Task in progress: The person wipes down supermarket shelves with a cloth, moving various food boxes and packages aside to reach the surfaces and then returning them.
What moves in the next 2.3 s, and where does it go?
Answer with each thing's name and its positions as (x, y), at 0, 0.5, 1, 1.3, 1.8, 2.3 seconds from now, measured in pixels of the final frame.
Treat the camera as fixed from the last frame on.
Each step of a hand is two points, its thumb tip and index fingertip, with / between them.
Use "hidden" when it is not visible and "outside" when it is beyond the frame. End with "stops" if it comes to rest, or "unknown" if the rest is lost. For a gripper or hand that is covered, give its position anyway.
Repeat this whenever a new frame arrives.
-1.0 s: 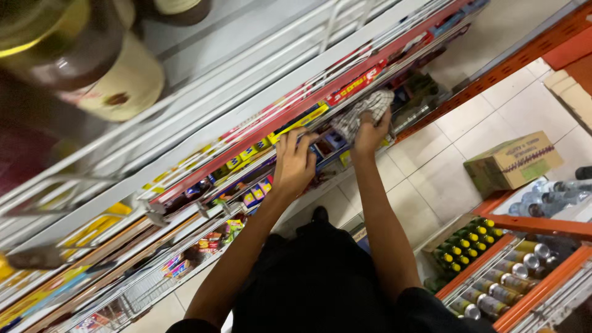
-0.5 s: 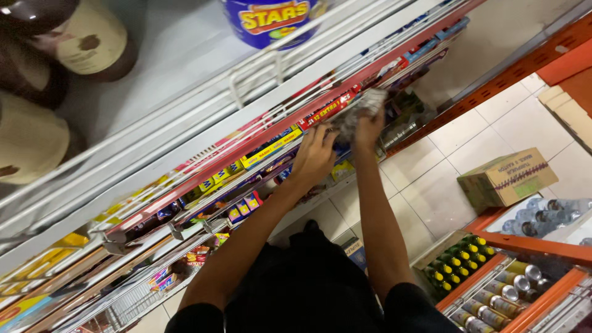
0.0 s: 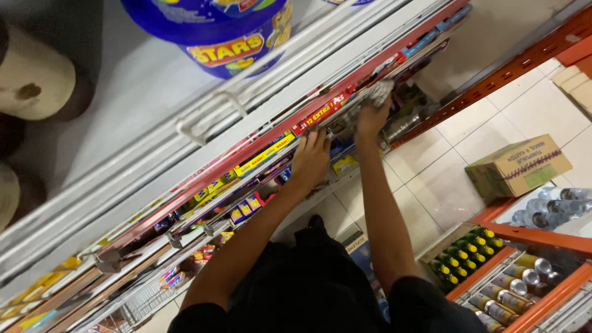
checkered cleaning cloth: (366, 101) (373, 91) (414, 67) (408, 70) (347, 113) (367, 133)
left hand: (328, 154)/(325, 139) (324, 152)/(320, 137) (321, 158)/(318, 148) (321, 163)/(317, 152) (322, 174)/(320, 163) (297, 214)/(301, 203)
right hand: (370, 100)/(388, 89) (377, 88)/(397, 80) (420, 57)/(440, 44) (417, 60)/(434, 45) (355, 114)/(366, 98) (370, 135)/(380, 121)

